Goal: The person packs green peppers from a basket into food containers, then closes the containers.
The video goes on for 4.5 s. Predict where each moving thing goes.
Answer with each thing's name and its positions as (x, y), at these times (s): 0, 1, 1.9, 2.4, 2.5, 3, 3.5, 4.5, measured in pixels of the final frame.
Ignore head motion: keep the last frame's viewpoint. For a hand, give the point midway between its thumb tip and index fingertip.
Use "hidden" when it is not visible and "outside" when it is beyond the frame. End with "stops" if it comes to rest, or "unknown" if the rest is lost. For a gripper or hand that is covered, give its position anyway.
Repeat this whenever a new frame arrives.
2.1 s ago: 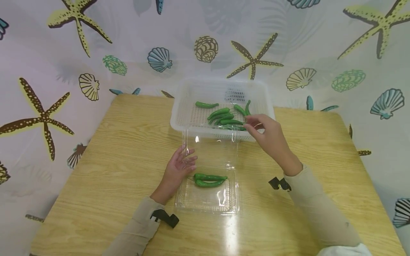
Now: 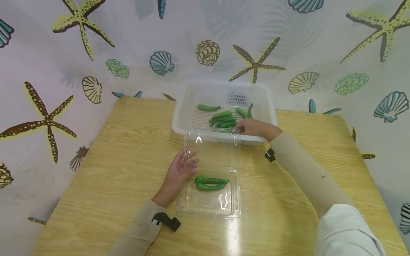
green pepper: (229, 130) (228, 131) (228, 129) (227, 125) (227, 124) (230, 116) (240, 111) (233, 138)
right hand: (236, 134) (235, 136) (234, 133) (233, 129) (233, 128) (236, 122) (245, 118) (237, 141)

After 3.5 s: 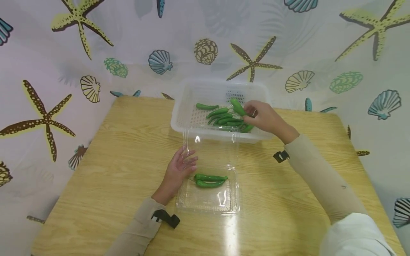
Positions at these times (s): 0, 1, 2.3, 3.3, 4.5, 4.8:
green pepper: (238, 108) (231, 133) (208, 188) (206, 191) stops
right hand: (243, 116) (236, 138) (216, 188) (214, 189) stops

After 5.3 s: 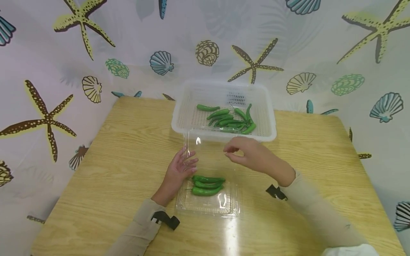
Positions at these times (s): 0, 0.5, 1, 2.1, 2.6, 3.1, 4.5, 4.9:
green pepper: (250, 129) (250, 129) (250, 129) (244, 131) (244, 130) (242, 125) (246, 114) (245, 112)
right hand: (226, 153) (243, 122) (243, 124) (244, 131) (244, 130) (244, 129) (246, 116) (247, 115)

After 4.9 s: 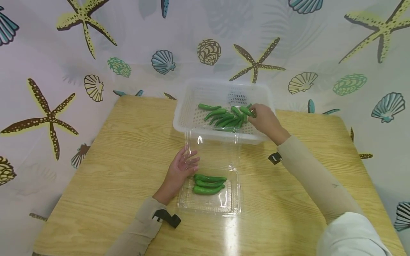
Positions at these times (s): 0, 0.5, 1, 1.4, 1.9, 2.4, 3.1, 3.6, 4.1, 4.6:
green pepper: (247, 112) (249, 111) (252, 114) (250, 120) (240, 131) (219, 160) (208, 186) (204, 190) (200, 192) (199, 195)
right hand: (249, 115) (251, 114) (252, 116) (250, 121) (239, 131) (219, 159) (208, 183) (205, 189) (203, 191) (203, 193)

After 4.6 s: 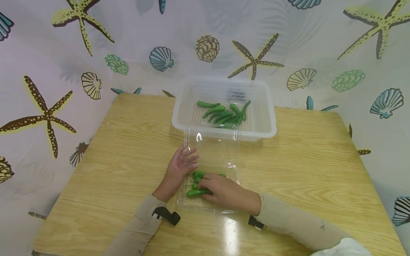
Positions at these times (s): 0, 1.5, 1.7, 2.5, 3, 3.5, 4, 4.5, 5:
right hand: (202, 190) (201, 193) (201, 193) (203, 190) (204, 185) (213, 164) (228, 138) (240, 120) (241, 119)

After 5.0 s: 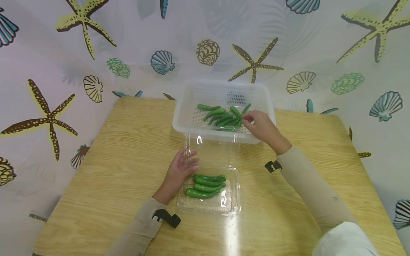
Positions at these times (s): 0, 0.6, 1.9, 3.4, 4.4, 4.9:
green pepper: (227, 122) (227, 122) (228, 123) (226, 125) (225, 116) (225, 112)
right hand: (241, 121) (241, 122) (237, 129) (233, 128) (230, 121) (231, 119)

